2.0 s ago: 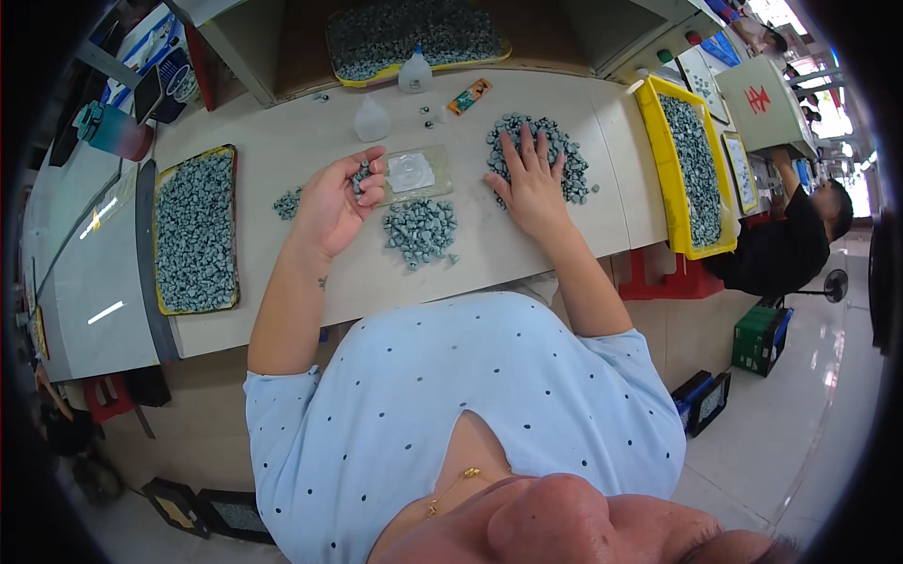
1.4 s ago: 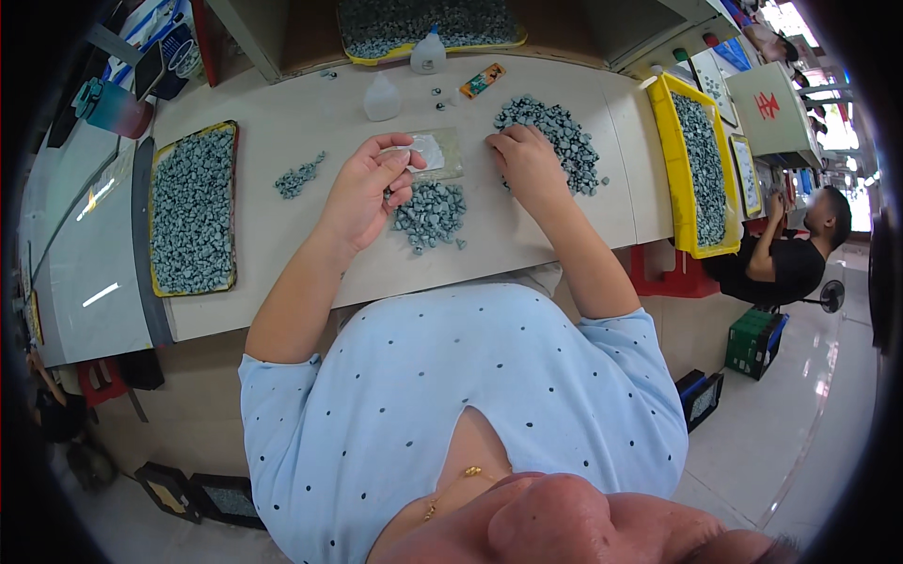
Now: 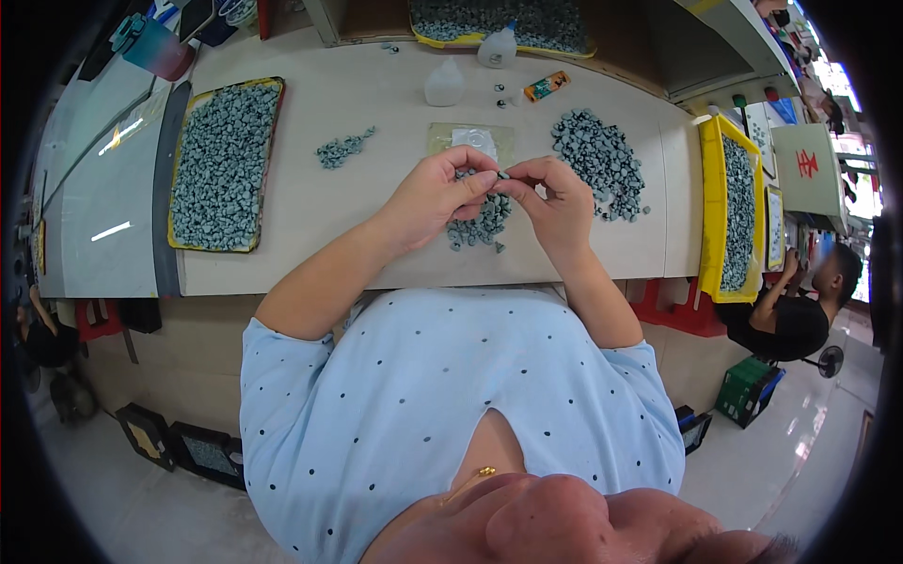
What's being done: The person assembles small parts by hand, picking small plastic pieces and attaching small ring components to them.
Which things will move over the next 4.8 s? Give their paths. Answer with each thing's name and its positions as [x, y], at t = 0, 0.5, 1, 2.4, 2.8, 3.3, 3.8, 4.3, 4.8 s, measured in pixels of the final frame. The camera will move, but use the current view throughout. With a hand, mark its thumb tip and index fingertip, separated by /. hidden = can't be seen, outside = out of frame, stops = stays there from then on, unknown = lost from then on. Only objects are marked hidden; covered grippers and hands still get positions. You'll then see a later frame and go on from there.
handful of small grey plastic pieces: [463, 173] [447, 161] hidden hidden hidden hidden hidden hidden [464, 162]
small grey plastic part with black ring: [502, 176] [502, 158] [483, 139] [489, 147] [486, 153] [487, 158] [498, 166] hidden hidden
left hand: [490, 173]/[495, 173] [478, 157]/[479, 155] [449, 131]/[460, 145] [468, 144]/[474, 163] [474, 150]/[478, 164] [478, 156]/[477, 169] [491, 166]/[488, 180] [488, 184]/[495, 184] [487, 161]/[493, 167]
right hand: [505, 185]/[509, 172] [512, 167]/[512, 155] [506, 165]/[491, 143] [495, 160]/[502, 153] [495, 165]/[501, 155] [495, 168]/[500, 164] [512, 177]/[511, 165] [565, 148]/[560, 138] [530, 157]/[524, 143]

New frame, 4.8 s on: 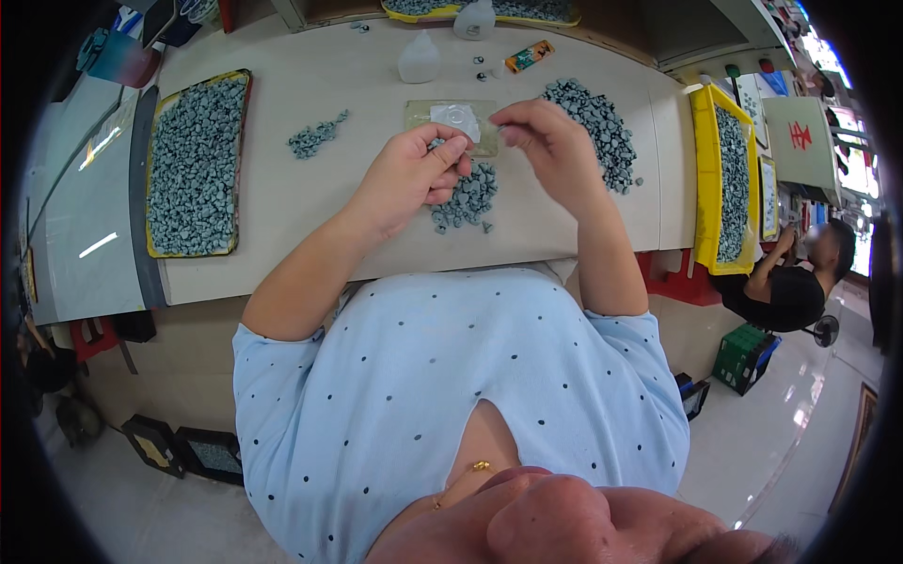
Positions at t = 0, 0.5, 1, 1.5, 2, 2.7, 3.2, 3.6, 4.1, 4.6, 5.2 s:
handful of small grey plastic pieces: [436, 144] hidden hidden hidden hidden [410, 137] [412, 136] hidden hidden hidden hidden
small grey plastic part with black ring: [497, 131] [462, 144] [466, 145] [472, 124] [454, 121] [484, 114] [476, 115] [469, 124] stops
left hand: [461, 141]/[470, 148] [455, 139]/[470, 152] [455, 139]/[469, 156] [444, 135]/[461, 146] [423, 120]/[439, 124] [439, 132]/[446, 125] [435, 127]/[445, 122] [436, 129]/[447, 134] stops
right hand: [511, 134]/[503, 119] [478, 159]/[470, 137] [480, 160]/[474, 143] [485, 141]/[478, 124] [475, 146]/[460, 123] [496, 120]/[486, 118] [486, 125]/[478, 117] [479, 138]/[474, 122] stops

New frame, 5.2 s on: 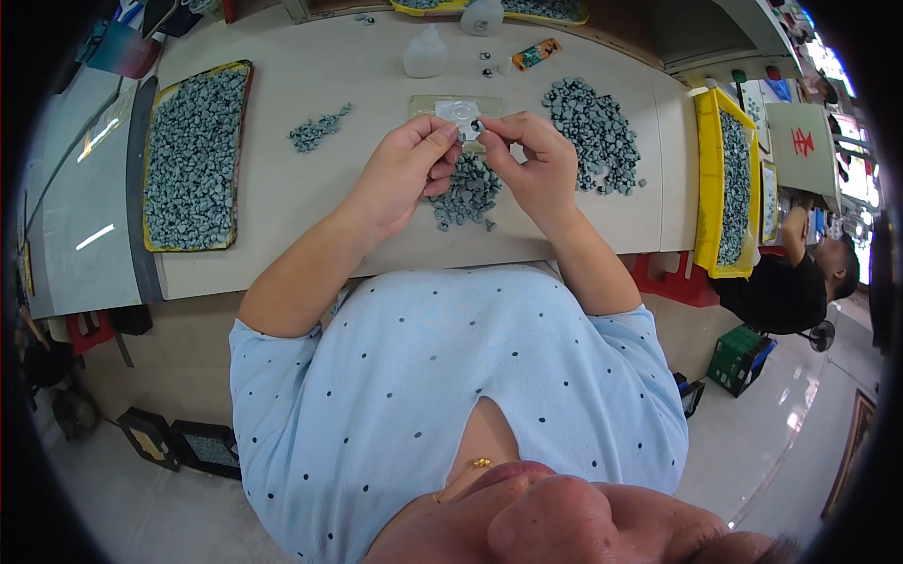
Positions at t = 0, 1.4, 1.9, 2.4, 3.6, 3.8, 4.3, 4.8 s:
small grey plastic part with black ring: [477, 125] [476, 129] [471, 131] [471, 134] [459, 144] [461, 148] [461, 139] [467, 139]
right hand: [487, 139]/[484, 125] [487, 141]/[482, 126] [483, 143]/[479, 127] [486, 146]/[482, 130] [473, 158]/[469, 144] [466, 163]/[466, 153] [474, 152]/[471, 130] [474, 152]/[474, 127]

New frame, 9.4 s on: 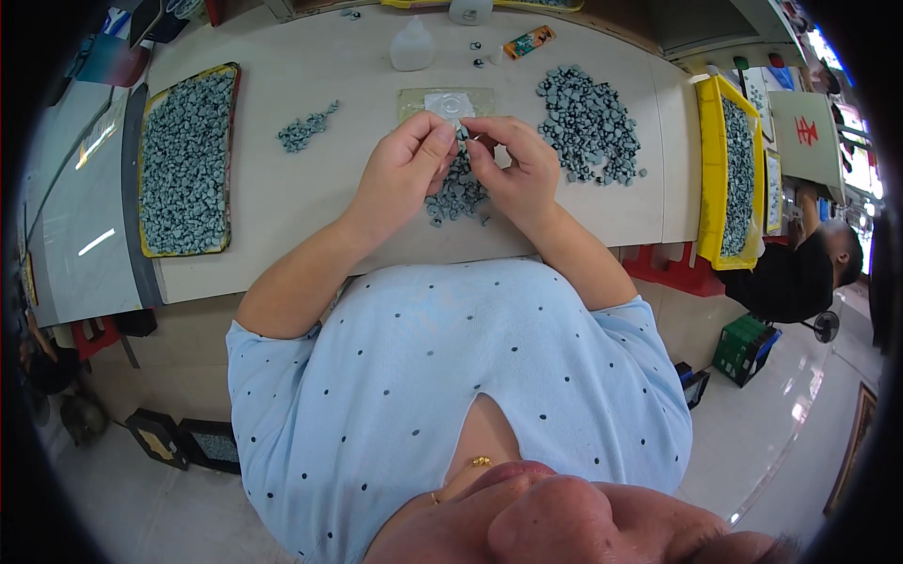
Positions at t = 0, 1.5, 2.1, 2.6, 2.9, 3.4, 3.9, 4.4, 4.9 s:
small grey plastic part with black ring: hidden [548, 164] [479, 151] [466, 156] [473, 153] [474, 148] [470, 151] [476, 141] [481, 137]
left hand: [446, 128]/[451, 148] [453, 149]/[471, 159] [466, 152]/[472, 161] [465, 160]/[484, 162] [464, 153]/[484, 157] [463, 142]/[472, 155] [460, 144]/[471, 153] [464, 139]/[470, 144] [450, 132]/[468, 137]
right hand: [472, 144]/[467, 121] [550, 172]/[544, 157] [495, 158]/[487, 141] [474, 169]/[475, 151] [482, 163]/[480, 142] [486, 160]/[482, 142] [481, 163]/[476, 148] [484, 156]/[482, 141] [491, 150]/[489, 134]

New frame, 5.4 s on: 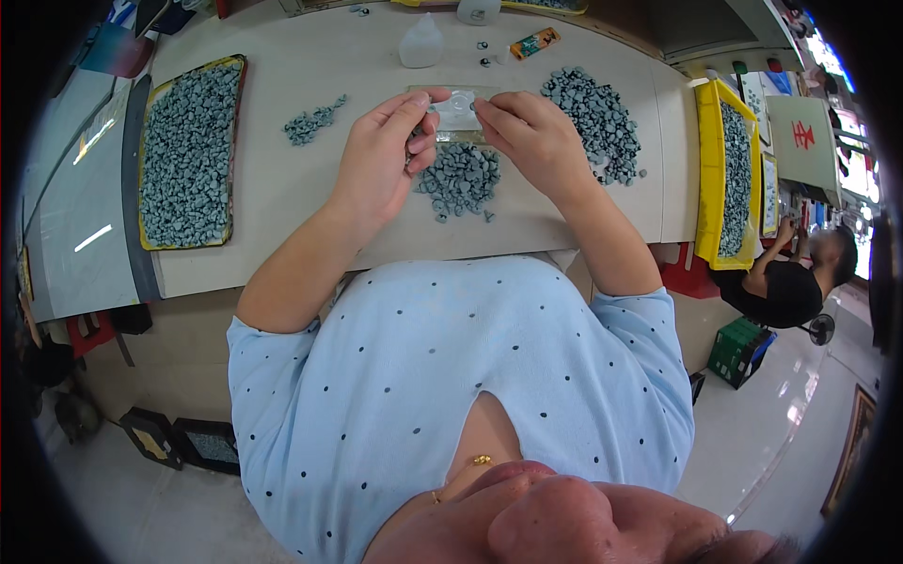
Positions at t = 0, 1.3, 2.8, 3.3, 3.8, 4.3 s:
small grey plastic part with black ring: [473, 106] [494, 102] [458, 128] [447, 133] [455, 131] hidden
left hand: [422, 98]/[448, 97] [442, 107]/[462, 95] [447, 113]/[432, 153] [436, 116]/[434, 156] [447, 114]/[447, 150] [471, 141]/[443, 181]
right hand: [491, 123]/[482, 106] [508, 105]/[498, 107] [471, 137]/[469, 124] [454, 148]/[454, 138] [462, 147]/[459, 136] [525, 161]/[522, 149]

